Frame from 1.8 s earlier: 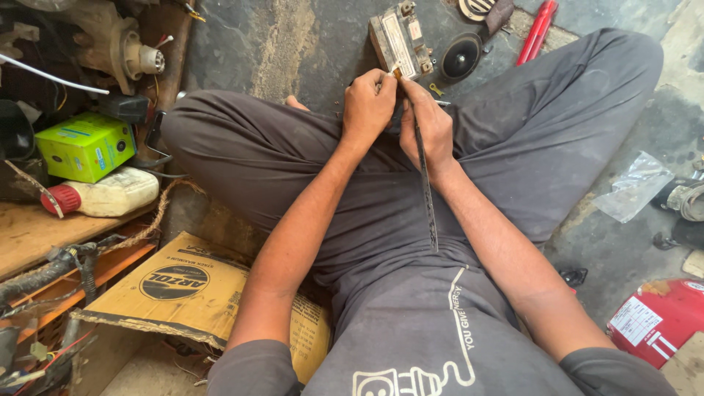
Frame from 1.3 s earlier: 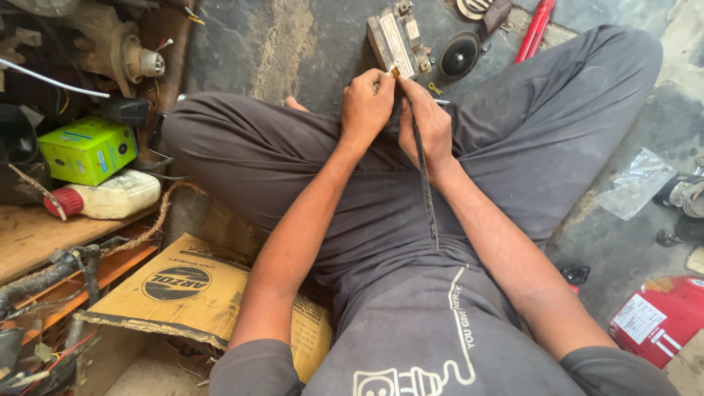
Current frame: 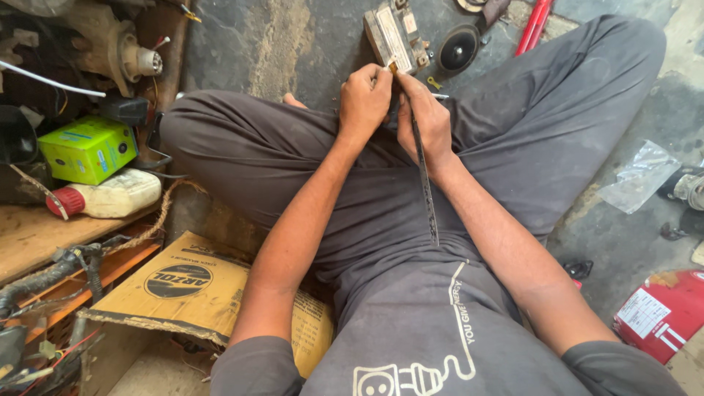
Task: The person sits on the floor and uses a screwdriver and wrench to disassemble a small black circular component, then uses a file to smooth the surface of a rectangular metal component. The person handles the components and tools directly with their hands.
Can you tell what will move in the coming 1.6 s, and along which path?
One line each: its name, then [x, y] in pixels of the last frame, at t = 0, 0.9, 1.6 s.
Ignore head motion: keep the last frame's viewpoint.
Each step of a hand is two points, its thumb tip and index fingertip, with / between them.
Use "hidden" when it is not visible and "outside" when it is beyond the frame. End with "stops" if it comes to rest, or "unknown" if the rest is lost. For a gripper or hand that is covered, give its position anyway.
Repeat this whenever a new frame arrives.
long flat metal file with yellow tip: [421, 158] [472, 130] [471, 129]
right hand: [404, 95]/[402, 73] [410, 80]/[413, 69] [412, 73]/[413, 72]

